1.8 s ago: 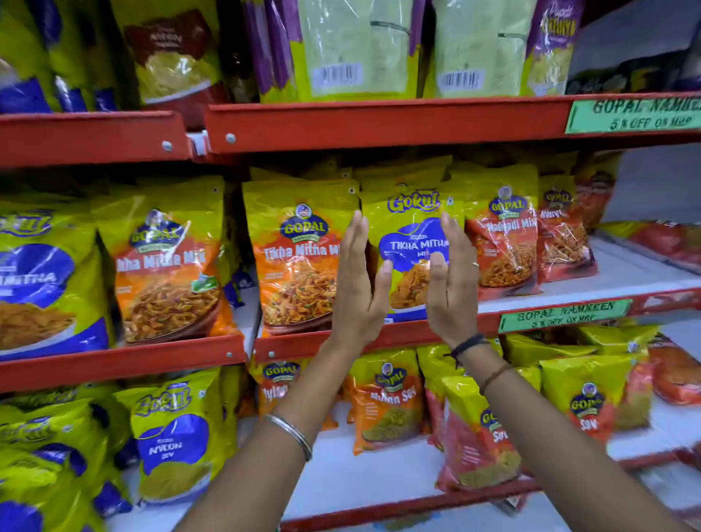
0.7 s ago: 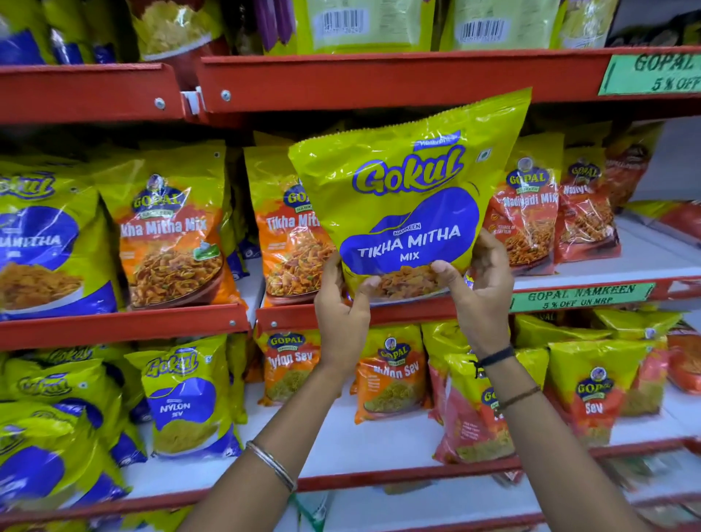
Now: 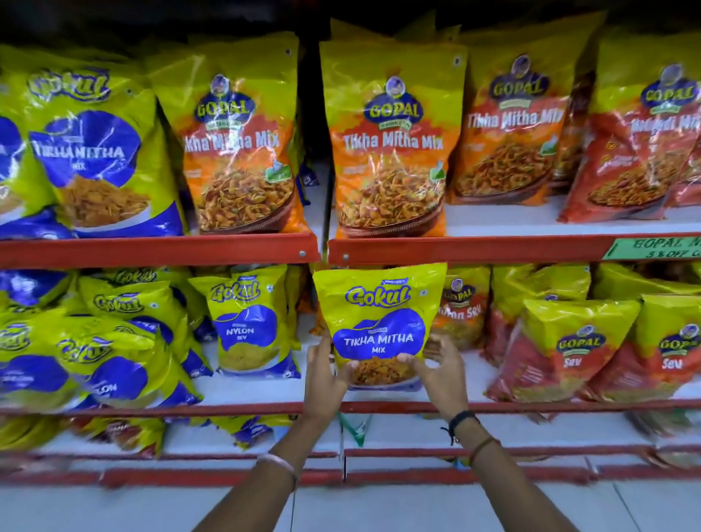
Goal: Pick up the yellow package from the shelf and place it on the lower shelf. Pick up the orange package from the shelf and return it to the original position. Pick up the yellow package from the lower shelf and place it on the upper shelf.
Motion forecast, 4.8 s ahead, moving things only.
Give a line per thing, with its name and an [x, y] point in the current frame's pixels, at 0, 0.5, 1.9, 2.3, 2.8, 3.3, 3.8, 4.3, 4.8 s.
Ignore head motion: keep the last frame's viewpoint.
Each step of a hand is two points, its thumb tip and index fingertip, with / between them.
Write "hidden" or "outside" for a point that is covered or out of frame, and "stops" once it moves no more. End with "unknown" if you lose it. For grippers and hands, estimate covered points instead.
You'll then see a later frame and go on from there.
yellow and blue Gokul Tikha Mitha Mix packet: [379, 327] [364, 325] [362, 334] [362, 334] [362, 334] [362, 334] [362, 334] [362, 334] [363, 328]
orange Gopal Tikha Mitha Mix packet: [232, 140] [232, 140] [272, 130] [372, 217] [431, 255] [566, 109] [521, 145] [528, 146] [528, 146]
left hand: [359, 356]/[342, 330] [345, 343]/[328, 332] [229, 193]/[194, 154] [337, 262]/[314, 240] [410, 292]/[380, 271] [529, 178]/[480, 141] [513, 169]/[465, 148] [361, 297]/[349, 285] [348, 351]/[334, 343]
right hand: [397, 356]/[416, 341] [379, 342]/[397, 332] [299, 205]/[324, 168] [399, 273]/[421, 248] [471, 306]/[478, 276] [593, 180]/[635, 151] [558, 173]/[571, 162] [442, 308]/[448, 299] [381, 362]/[386, 343]

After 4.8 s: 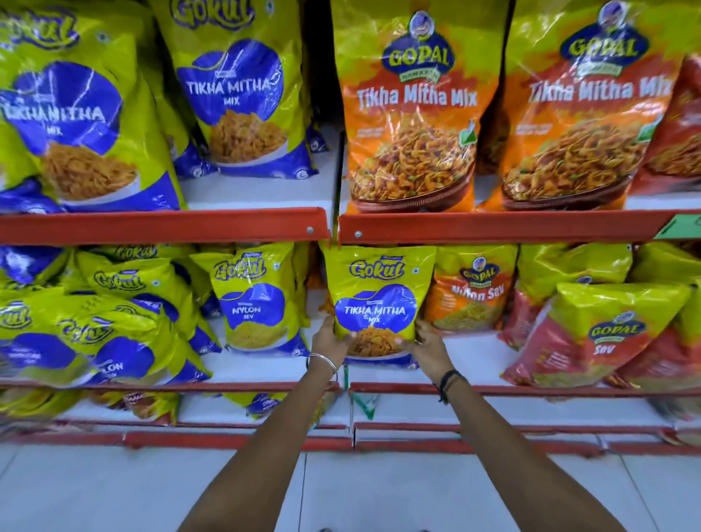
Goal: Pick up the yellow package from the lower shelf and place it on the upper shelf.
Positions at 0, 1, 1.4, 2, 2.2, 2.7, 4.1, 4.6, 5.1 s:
yellow and blue Gokul Tikha Mitha Mix packet: [376, 307] [289, 249] [254, 156] [240, 111] [234, 111] [242, 112] [227, 110] stops
orange Gopal Tikha Mitha Mix packet: [592, 97] [592, 97] [592, 97] [592, 97] [592, 97] [592, 97] [592, 97] [592, 97] [563, 108]
left hand: [360, 332]/[345, 322] [219, 280]/[226, 267] [185, 220]/[180, 205] [196, 139]/[185, 133] [175, 92]/[151, 61] [131, 1]/[129, 11] [428, 141]/[423, 92] [523, 26]/[505, 12] outside
right hand: [395, 344]/[400, 323] [340, 296]/[344, 271] [307, 236]/[321, 196] [271, 151]/[293, 139] [259, 106]/[290, 94] outside/[308, 12] [442, 125]/[452, 78] outside outside

